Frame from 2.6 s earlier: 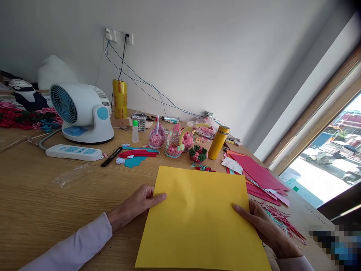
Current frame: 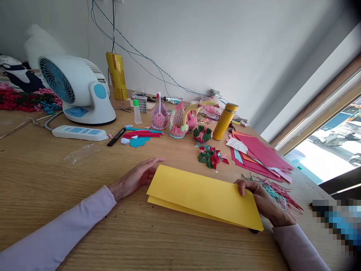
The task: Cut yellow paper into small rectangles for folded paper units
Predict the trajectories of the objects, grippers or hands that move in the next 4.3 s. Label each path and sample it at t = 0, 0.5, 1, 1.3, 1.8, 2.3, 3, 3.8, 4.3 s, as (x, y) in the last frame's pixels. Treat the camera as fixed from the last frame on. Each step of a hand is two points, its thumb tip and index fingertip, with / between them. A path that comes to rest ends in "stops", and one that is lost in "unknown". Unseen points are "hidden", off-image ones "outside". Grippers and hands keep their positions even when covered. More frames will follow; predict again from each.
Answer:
yellow paper sheet: (203, 197) (203, 198) (214, 214) (211, 195) (206, 192) (202, 190) (191, 200) (196, 205) (203, 195)
left hand: (161, 162)/(167, 161) (166, 179)/(166, 165) (188, 170)/(189, 153) (189, 151)/(191, 151) (191, 161)/(190, 157) (192, 158)/(188, 155) (167, 151)/(163, 150) (194, 172)/(190, 157) (190, 167)/(194, 160)
right hand: (237, 194)/(243, 196) (238, 197)/(243, 202) (222, 176)/(209, 173) (206, 159)/(198, 161) (199, 164)/(198, 158) (201, 165)/(199, 159) (204, 197)/(195, 183) (206, 181)/(190, 180) unknown

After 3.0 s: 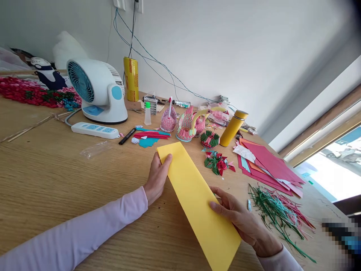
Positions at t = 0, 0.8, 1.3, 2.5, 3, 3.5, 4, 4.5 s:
yellow paper sheet: (199, 205) (204, 211) (212, 201) (206, 226) (216, 211) (192, 217) (196, 219) (201, 218)
left hand: (177, 154)/(172, 152) (204, 177)/(199, 161) (200, 172)/(203, 165) (179, 182)/(181, 188) (181, 179)/(181, 176) (173, 163)/(181, 183) (202, 195)/(205, 183) unknown
right hand: (213, 203)/(203, 188) (215, 187)/(198, 184) unknown

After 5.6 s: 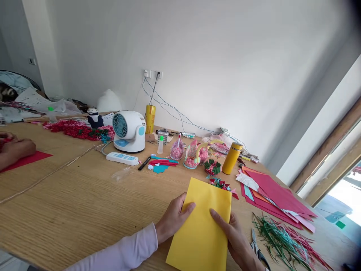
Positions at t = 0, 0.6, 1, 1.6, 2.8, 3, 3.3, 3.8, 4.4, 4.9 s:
yellow paper sheet: (202, 227) (199, 224) (199, 223) (199, 222) (201, 216) (203, 214) (206, 192) (218, 178) (224, 177) (221, 155)
left hand: (198, 205)/(199, 202) (193, 203)/(194, 204) (194, 204)/(198, 206) (195, 205)/(197, 209) (200, 205)/(200, 211) (206, 201)/(204, 206) (196, 182)/(186, 186) (191, 164)/(189, 161) (195, 157)/(193, 158) (184, 144)/(184, 141)
right hand: (213, 212)/(205, 210) (213, 209)/(206, 207) (212, 210)/(207, 209) (209, 210)/(207, 206) (220, 188)/(220, 172) (215, 180)/(214, 181) (220, 175)/(220, 179) (246, 171)/(246, 170) (256, 165)/(257, 166) (198, 223)/(193, 212)

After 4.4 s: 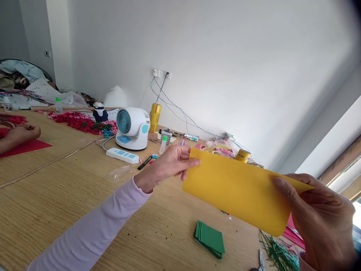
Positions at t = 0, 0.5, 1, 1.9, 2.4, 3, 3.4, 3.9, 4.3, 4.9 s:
yellow paper sheet: (237, 188) (236, 161) (220, 205) (200, 238) (195, 252) (191, 256) (191, 257) (193, 259) (196, 259) (191, 259)
stack of green paper rectangles: (210, 239) (201, 232) hidden hidden (234, 221) stops
left hand: (203, 161)/(200, 161) (193, 144)/(192, 141) (188, 174)/(187, 174) (181, 207)/(176, 204) (199, 210)/(201, 213) (199, 213)/(195, 220) (198, 214)/(195, 222) (207, 262)/(213, 245) (207, 266)/(213, 246) (199, 218)/(197, 223)
right hand: (278, 178)/(277, 178) (199, 236)/(194, 222) (245, 210)/(231, 207) (225, 224)/(227, 228) (216, 227)/(218, 233) (217, 225)/(216, 230) (219, 226)/(223, 239) (217, 232)/(218, 224) (219, 236)/(218, 230) (221, 227)/(221, 216)

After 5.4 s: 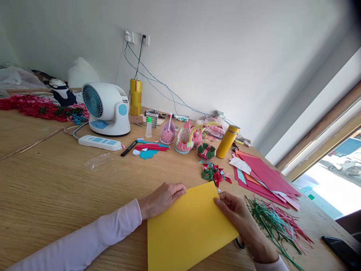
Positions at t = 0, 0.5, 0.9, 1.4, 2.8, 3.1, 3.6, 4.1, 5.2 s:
yellow paper sheet: (188, 228) (185, 230) (185, 217) (188, 211) (181, 224) (182, 222) (181, 220) (181, 219) (178, 227)
left hand: (186, 190)/(186, 201) (189, 195)/(185, 205) (182, 186)/(176, 194) (178, 186)/(173, 195) (173, 201)/(172, 204) (183, 210)/(184, 205) (184, 215)/(185, 199) (184, 213)/(183, 199) (182, 209)/(182, 196)
right hand: (216, 200)/(215, 204) (212, 201)/(220, 212) (222, 192)/(218, 187) (204, 200)/(198, 195) (194, 211)/(193, 205) (195, 212)/(192, 206) (193, 217)/(192, 207) (186, 228)/(185, 205) (187, 216)/(185, 196)

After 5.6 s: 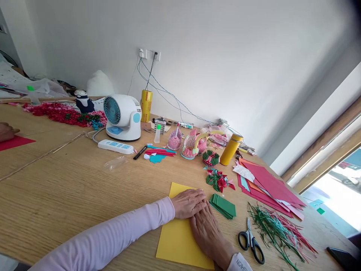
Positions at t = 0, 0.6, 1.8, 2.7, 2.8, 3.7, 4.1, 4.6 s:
yellow paper sheet: (185, 227) (183, 223) (186, 225) (191, 186) (199, 185) (201, 213) (198, 203) (201, 201)
left hand: (206, 204)/(209, 198) (204, 203)/(207, 196) (207, 210)/(207, 194) (190, 175)/(199, 175) (180, 167)/(194, 171) (198, 203)/(199, 205) (193, 191)/(196, 199) (190, 193)/(190, 200)
right hand: (196, 218)/(188, 206) (193, 230)/(195, 207) (212, 251)/(212, 257) (212, 194)/(211, 198) (215, 185)/(211, 189) (230, 184)/(220, 186) (216, 193)/(208, 196) (218, 198)/(212, 195)

